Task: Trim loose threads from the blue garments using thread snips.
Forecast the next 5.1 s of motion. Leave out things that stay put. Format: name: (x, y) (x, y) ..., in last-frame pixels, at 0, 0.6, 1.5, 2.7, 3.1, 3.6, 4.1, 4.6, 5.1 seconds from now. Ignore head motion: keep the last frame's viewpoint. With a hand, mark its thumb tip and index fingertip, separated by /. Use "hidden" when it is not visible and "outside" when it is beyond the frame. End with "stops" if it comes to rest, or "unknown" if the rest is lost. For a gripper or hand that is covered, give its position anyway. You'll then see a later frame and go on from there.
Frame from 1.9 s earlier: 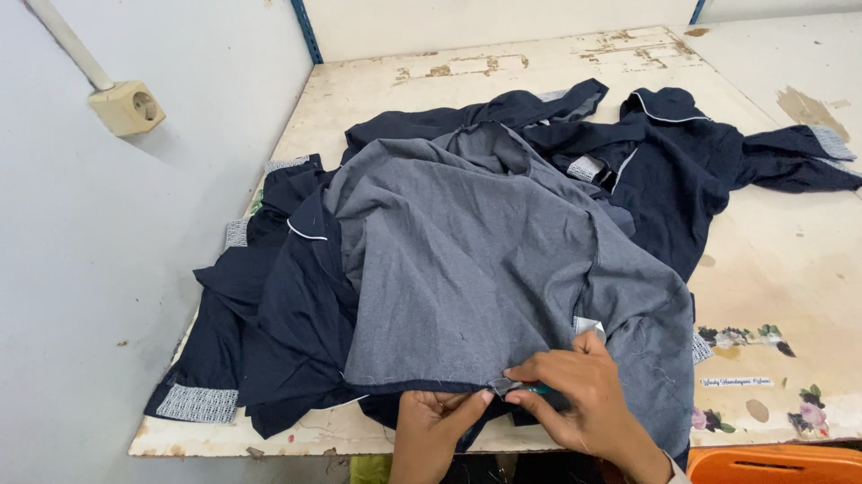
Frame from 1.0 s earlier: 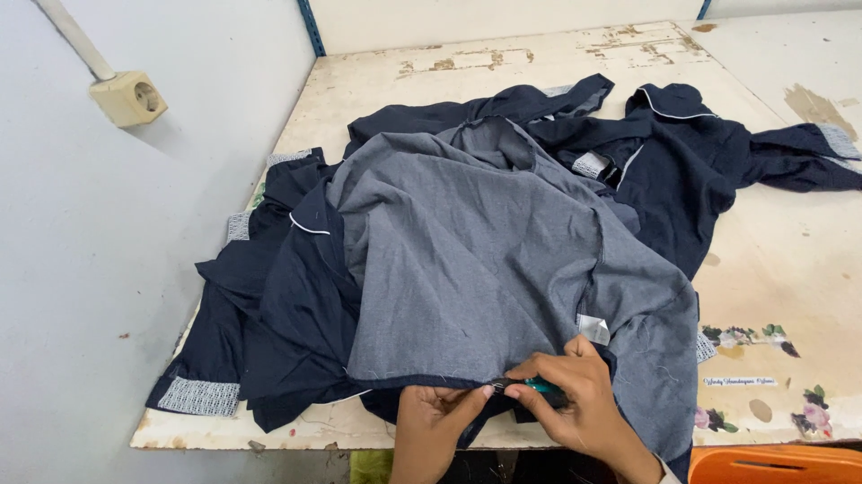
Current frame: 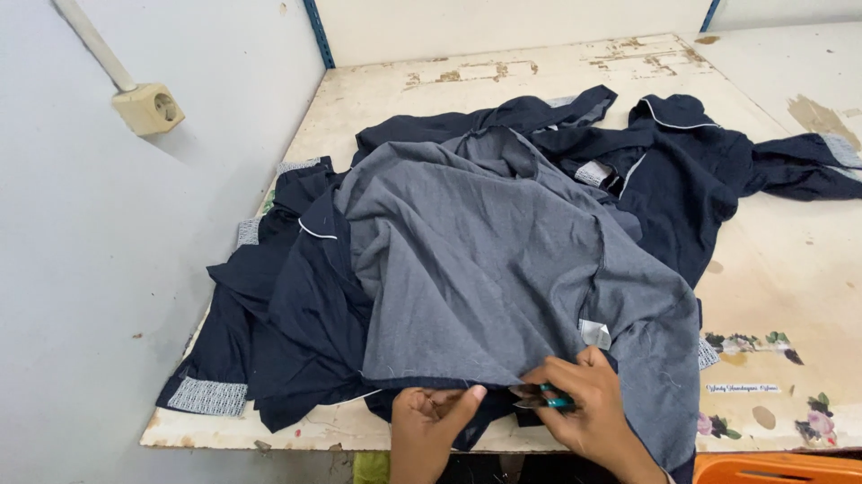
teal thread snips: (547, 398) (523, 395) (528, 392) (518, 395) (516, 396) (578, 387) (586, 381) (534, 418) (537, 411)
left hand: (482, 390)/(443, 421) (487, 401)/(476, 418) (495, 407)/(484, 420) (487, 399)/(484, 411) (487, 408)/(481, 404) (425, 375)/(399, 354) (461, 394)/(439, 390) (500, 425)/(489, 421) (496, 420)/(485, 425)
right hand: (542, 392)/(526, 390) (504, 399)/(512, 385) (503, 397)/(513, 387) (501, 394)/(511, 387) (494, 395)/(508, 389) (565, 396)/(549, 375) (576, 372)/(561, 362) (521, 416)/(526, 401) (520, 413)/(524, 403)

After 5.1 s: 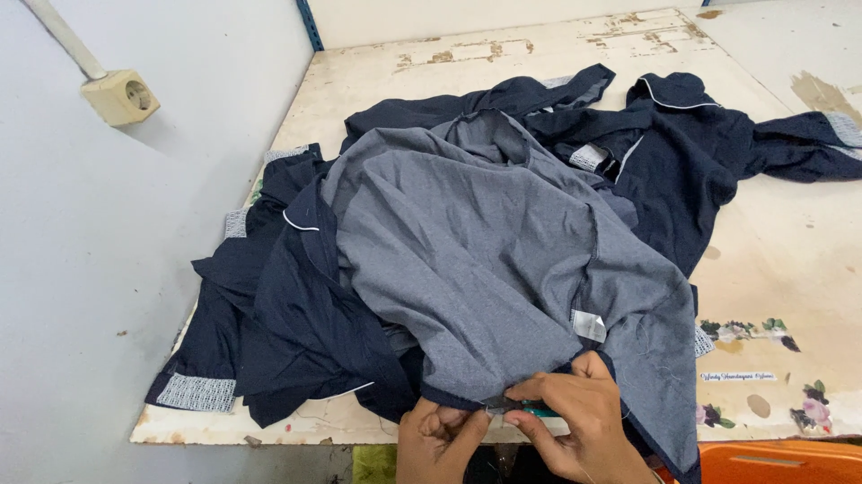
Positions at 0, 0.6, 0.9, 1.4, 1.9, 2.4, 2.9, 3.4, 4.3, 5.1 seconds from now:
navy shirt with gray-blue inside: (485, 259) (486, 259) (480, 255) (463, 233) (531, 158) (492, 237) (485, 237) stops
teal thread snips: (523, 407) (538, 385) (632, 396) (765, 271) outside (711, 383) (678, 307) (555, 360) (518, 352) (534, 354)
left hand: (484, 413)/(473, 418) (496, 409)/(474, 377) (421, 367)/(419, 348) (268, 188)/(275, 175) (295, 111)/(303, 89) (366, 333)/(374, 351) (496, 345)/(485, 336) (500, 354)/(482, 343) (494, 360)/(474, 349) (484, 355)/(476, 359)
right hand: (506, 410)/(510, 398) (511, 415)/(515, 376) (628, 384)/(594, 361) (737, 253)/(745, 264) (826, 260)/(814, 230) (690, 403)/(684, 362) (670, 306)/(676, 285) (537, 357)/(527, 338) (503, 357)/(511, 348) (518, 368)/(519, 342)

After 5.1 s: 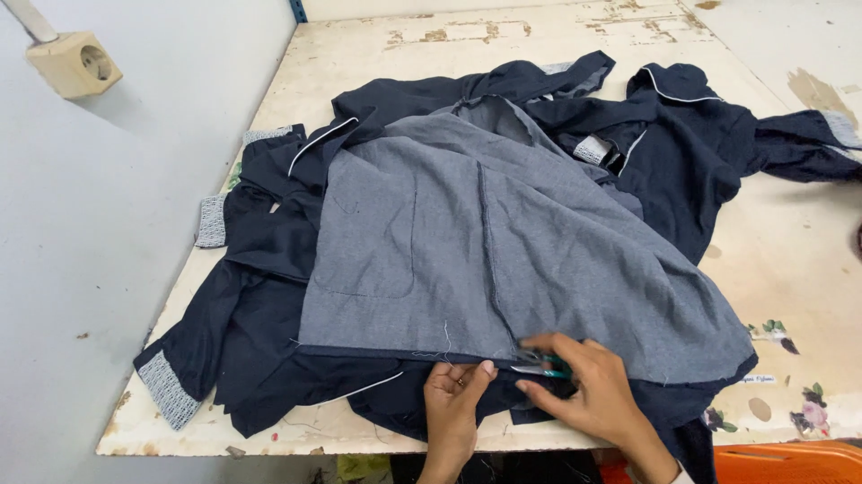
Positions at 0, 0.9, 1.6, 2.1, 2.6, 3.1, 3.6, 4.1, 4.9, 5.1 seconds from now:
navy shirt with gray-blue inside: (488, 239) (488, 240) (488, 242) (491, 242) (489, 241) (488, 245) (491, 243) (496, 244) (513, 253) (514, 254)
teal thread snips: (544, 366) (528, 363) (524, 358) (519, 364) (511, 361) (509, 364) (491, 373) (560, 375) (433, 389) (418, 394)
left hand: (488, 364)/(479, 368) (482, 366)/(475, 364) (482, 365)/(469, 360) (480, 369)/(465, 366) (480, 370)/(464, 371) (482, 373)/(468, 368) (486, 372)/(473, 372) (422, 361)/(422, 355) (387, 394)/(402, 403) (391, 395)/(415, 392)
right hand: (527, 381)/(527, 352) (508, 367)/(511, 359) (500, 366)/(502, 346) (499, 369)/(510, 359) (493, 368)/(505, 355) (491, 378)/(497, 359) (510, 374)/(474, 364) (571, 370)/(532, 358) (422, 404)/(424, 384) (410, 403)/(415, 386)

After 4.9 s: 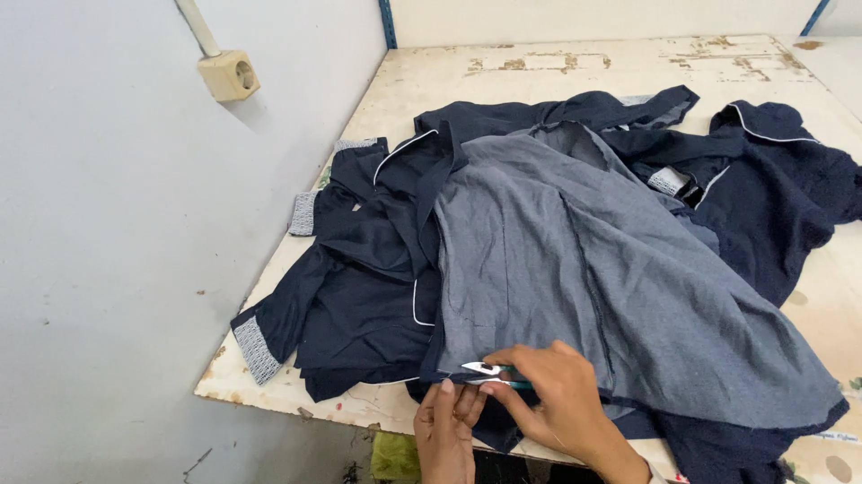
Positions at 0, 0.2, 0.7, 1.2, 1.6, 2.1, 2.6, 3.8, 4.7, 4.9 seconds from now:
navy shirt with gray-blue inside: (579, 266) (580, 268) (580, 266) (581, 265) (581, 266) (574, 269) (590, 312) (562, 301) (565, 298) (563, 294)
teal thread snips: (496, 374) (482, 376) (495, 375) (509, 372) (503, 378) (720, 328) outside (569, 407) (432, 382) (442, 381)
left hand: (446, 379)/(459, 391) (449, 381)/(471, 383) (451, 383)/(467, 401) (436, 380)/(456, 371) (441, 381)/(457, 384) (395, 327)/(423, 305) (332, 468)/(335, 448) (379, 392)/(394, 385) (400, 381)/(398, 377) (383, 370)/(384, 365)
right hand: (485, 385)/(488, 368) (474, 383)/(479, 369) (478, 377)/(480, 376) (495, 380)/(496, 364) (490, 379)/(497, 371) (708, 331)/(714, 311) outside/(749, 461) (550, 411)/(547, 388) (422, 388)/(438, 372) (432, 381)/(448, 367)

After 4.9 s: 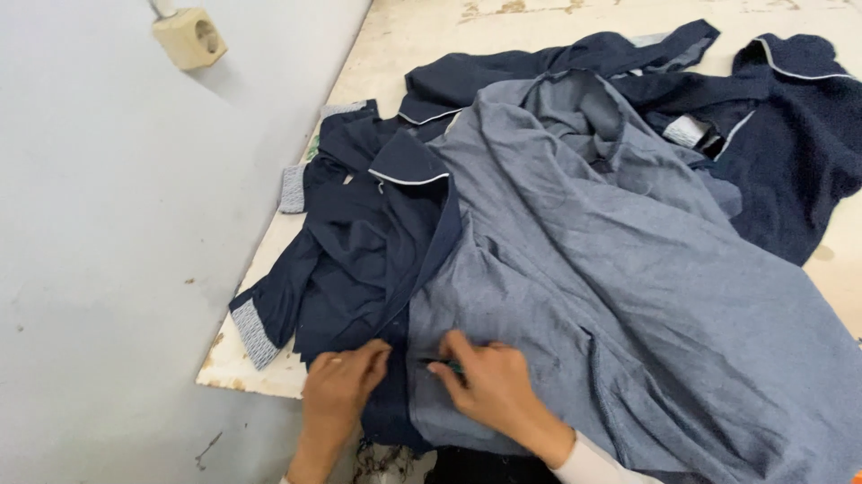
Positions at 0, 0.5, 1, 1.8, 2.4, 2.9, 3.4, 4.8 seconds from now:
navy shirt with gray-blue inside: (572, 266) (595, 278) (564, 271) (590, 275) (589, 275) (586, 269) (584, 274) (580, 275)
teal thread snips: (446, 363) (465, 455) (518, 264) (599, 280) (576, 378) (611, 385) (557, 357) (524, 376)
left hand: (384, 354)/(384, 349) (464, 299)/(419, 247) (291, 338)/(234, 324) (514, 357)/(477, 338) (500, 348)/(475, 341) (493, 348)/(495, 355) (467, 340)/(467, 353) (476, 358)/(476, 358)
right hand: (436, 363)/(452, 348) (471, 449)/(471, 436) (494, 269)/(498, 253) (563, 267)/(579, 279) (531, 365)/(532, 367) (552, 377)/(557, 367) (541, 365)/(554, 347) (508, 379)/(512, 371)

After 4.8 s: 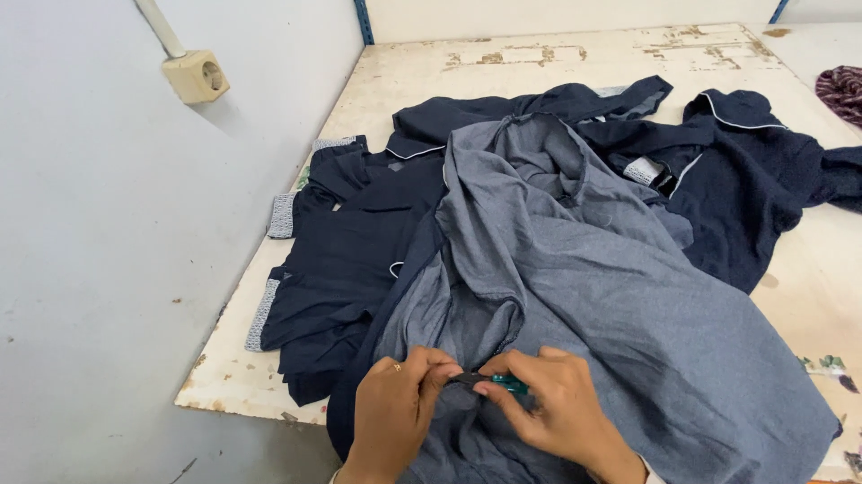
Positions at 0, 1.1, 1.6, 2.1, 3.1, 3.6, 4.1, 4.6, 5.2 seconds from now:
navy shirt with gray-blue inside: (545, 293) (542, 293) (539, 294) (542, 296) (545, 303) (637, 329) (649, 311) stops
teal thread snips: (493, 383) (496, 443) (531, 431) (505, 420) (709, 198) (841, 307) (688, 350) (723, 398) (718, 462)
left hand: (450, 367)/(450, 370) (446, 415)/(453, 434) (445, 409)/(450, 442) (455, 413)/(454, 445) (381, 210)/(422, 209) (507, 277)/(523, 278) (573, 376)/(561, 338) (563, 388)/(559, 363) (538, 396)/(521, 344)
right hand: (479, 386)/(483, 378) (481, 414)/(473, 410) (499, 435)/(526, 414) (486, 414)/(518, 416) (676, 180)/(694, 165) (802, 278)/(796, 268) (641, 337)/(643, 297) (673, 373)/(676, 356) (664, 437)/(665, 435)

